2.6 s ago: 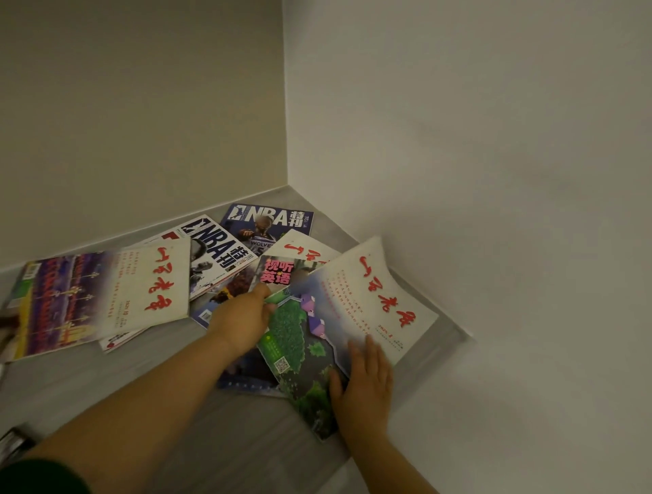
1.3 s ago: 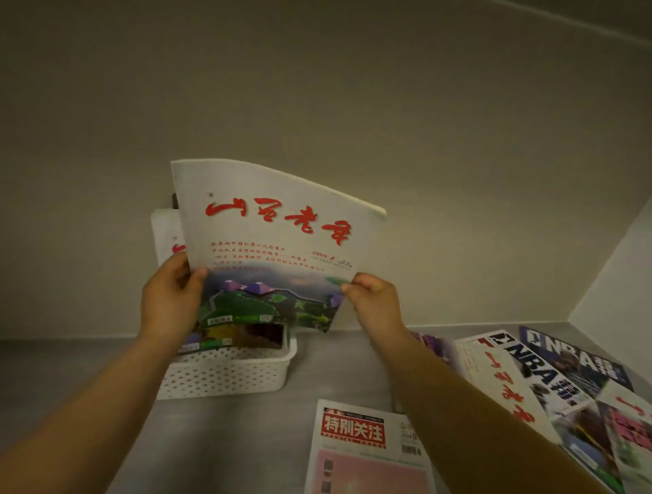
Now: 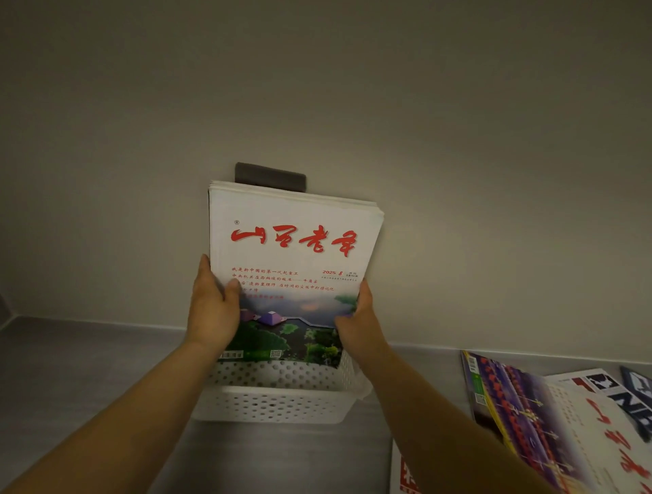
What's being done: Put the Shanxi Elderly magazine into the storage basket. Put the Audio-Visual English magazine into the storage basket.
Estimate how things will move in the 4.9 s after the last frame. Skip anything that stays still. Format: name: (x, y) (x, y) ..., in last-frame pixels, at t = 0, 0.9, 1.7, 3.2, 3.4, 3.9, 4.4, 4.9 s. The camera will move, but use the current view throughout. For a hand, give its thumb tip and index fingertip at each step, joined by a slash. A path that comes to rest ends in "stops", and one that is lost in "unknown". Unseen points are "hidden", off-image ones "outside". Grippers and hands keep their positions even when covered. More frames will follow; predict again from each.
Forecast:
Shanxi Elderly magazine with green landscape cover: (290, 275) (298, 209) stops
Audio-Visual English magazine with woman on cover: outside outside outside (408, 333) (361, 286) (281, 301) (283, 297) (286, 294)
left hand: (239, 277)/(225, 254) outside outside (350, 369)/(354, 351) (275, 309)/(282, 293) (201, 316)/(202, 310) (207, 301)/(210, 295) (212, 314)/(202, 294)
right hand: (338, 313)/(355, 279) outside outside (521, 399)/(544, 413) (446, 345)/(459, 364) (341, 328)/(341, 349) (341, 316)/(327, 319) (332, 324)/(332, 302)

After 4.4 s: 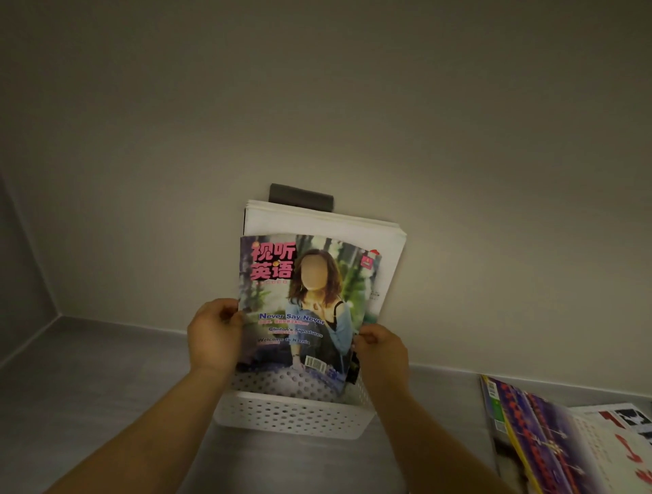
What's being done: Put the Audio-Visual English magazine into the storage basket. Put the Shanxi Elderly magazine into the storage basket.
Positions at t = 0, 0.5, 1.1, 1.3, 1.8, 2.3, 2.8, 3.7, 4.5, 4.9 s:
Audio-Visual English magazine with woman on cover: (304, 311) (306, 308) (264, 283) (264, 283) (264, 283) (264, 283) (264, 283) (264, 283) hidden hidden
Shanxi Elderly magazine with brown canyon cover: outside outside outside outside outside outside outside (375, 283) (319, 305) (311, 298)
left hand: (236, 311)/(239, 306) (241, 324)/(232, 304) (449, 455)/(471, 461) outside outside outside outside (321, 311)/(318, 288) (245, 321)/(246, 313) (261, 299)/(249, 274)
right hand: (362, 333)/(348, 334) (354, 340)/(354, 318) (602, 474)/(582, 478) outside outside outside outside (466, 366)/(462, 373) (370, 350)/(369, 348) (359, 347)/(368, 304)

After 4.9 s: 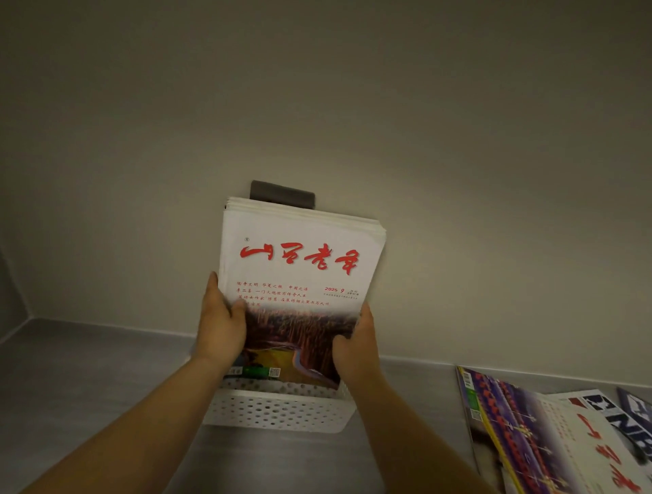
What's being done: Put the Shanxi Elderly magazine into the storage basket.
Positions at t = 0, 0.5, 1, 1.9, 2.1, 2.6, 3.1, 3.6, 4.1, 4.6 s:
Shanxi Elderly magazine with brown canyon cover: (295, 295) (292, 296) (249, 281) stops
Shanxi Elderly magazine with purple night scene cover: (550, 438) (550, 438) (550, 438) (522, 447) (499, 442) (493, 448) (557, 398) (450, 290) (292, 251) (284, 269)
left hand: (242, 295)/(230, 271) (255, 311)/(230, 280) (444, 434)/(458, 442) (552, 440)/(537, 427) (544, 421)/(521, 393) (546, 409)/(525, 381) (627, 388)/(618, 397) (447, 313)/(459, 332) (224, 272)/(226, 264) (215, 283)/(213, 276)
right hand: (340, 342)/(349, 299) (355, 347)/(359, 306) (539, 434)/(518, 420) outside outside outside outside (538, 410)/(532, 374) (367, 319)/(359, 320) (347, 318)/(339, 320)

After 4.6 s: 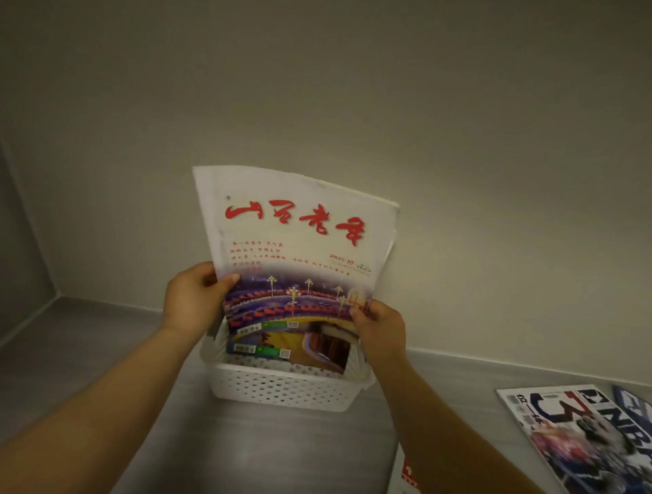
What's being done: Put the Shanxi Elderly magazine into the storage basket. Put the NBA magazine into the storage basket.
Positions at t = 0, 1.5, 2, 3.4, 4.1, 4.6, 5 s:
Shanxi Elderly magazine with purple night scene cover: (293, 260) (270, 280) (270, 280) (270, 280) (270, 280) hidden hidden
white NBA magazine with large 3: (581, 440) (581, 440) (581, 440) (638, 475) (522, 376) (343, 264) (308, 261)
left hand: (234, 270)/(231, 263) (501, 445)/(530, 468) outside/(547, 468) (618, 428)/(597, 428) (429, 383)/(427, 345) (256, 281)/(247, 256) (228, 280)/(222, 261)
right hand: (355, 306)/(347, 308) outside outside outside (588, 427)/(569, 423) (407, 309)/(399, 300) (363, 286)/(360, 279)

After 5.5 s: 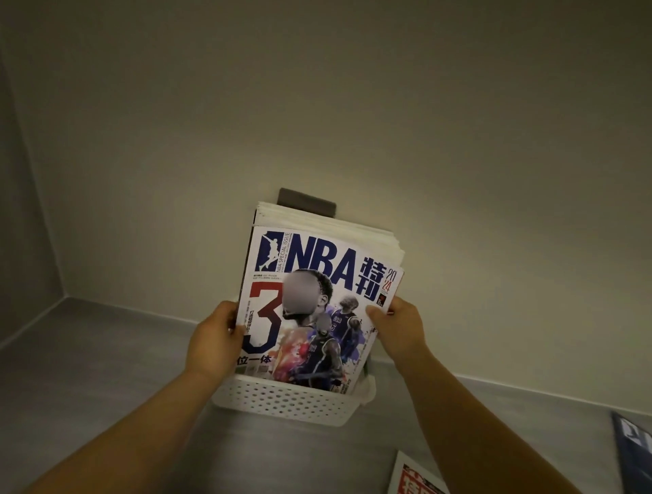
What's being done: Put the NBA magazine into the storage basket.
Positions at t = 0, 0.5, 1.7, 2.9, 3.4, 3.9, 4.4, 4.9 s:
white NBA magazine with large 3: (311, 311) (315, 309) (283, 289) (283, 289) (283, 289) (283, 289) (283, 289) hidden
dark blue NBA magazine with Wolves player: (635, 453) (635, 453) (635, 453) outside outside (433, 347) (324, 275) (319, 312)
left hand: (240, 323)/(240, 309) (269, 317)/(257, 273) outside outside outside (346, 407)/(350, 354) (238, 316)/(243, 311) (236, 328)/(239, 315)
right hand: (369, 306)/(365, 298) (366, 298)/(372, 266) outside outside outside (499, 394)/(514, 373) (372, 295)/(378, 279) (360, 328)/(364, 312)

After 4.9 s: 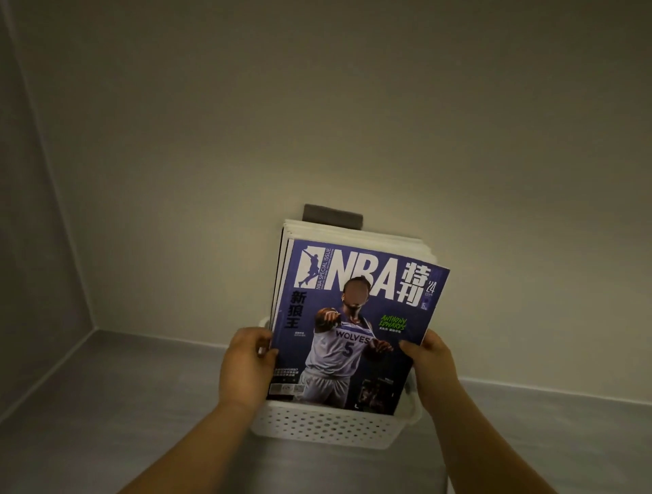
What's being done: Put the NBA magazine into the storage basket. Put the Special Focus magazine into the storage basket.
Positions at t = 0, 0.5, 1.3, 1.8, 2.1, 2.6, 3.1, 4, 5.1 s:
Special Focus magazine with pink field cover: outside outside outside outside outside outside (402, 380) (333, 333) (377, 385)
left hand: (269, 352)/(271, 338) (299, 285)/(293, 262) (302, 377)/(291, 337) outside outside outside (332, 413)/(333, 378) (268, 339)/(264, 335) outside
right hand: (398, 342)/(399, 325) (397, 313)/(397, 292) (447, 438)/(452, 398) outside outside outside (479, 429)/(471, 411) (382, 361)/(381, 349) outside

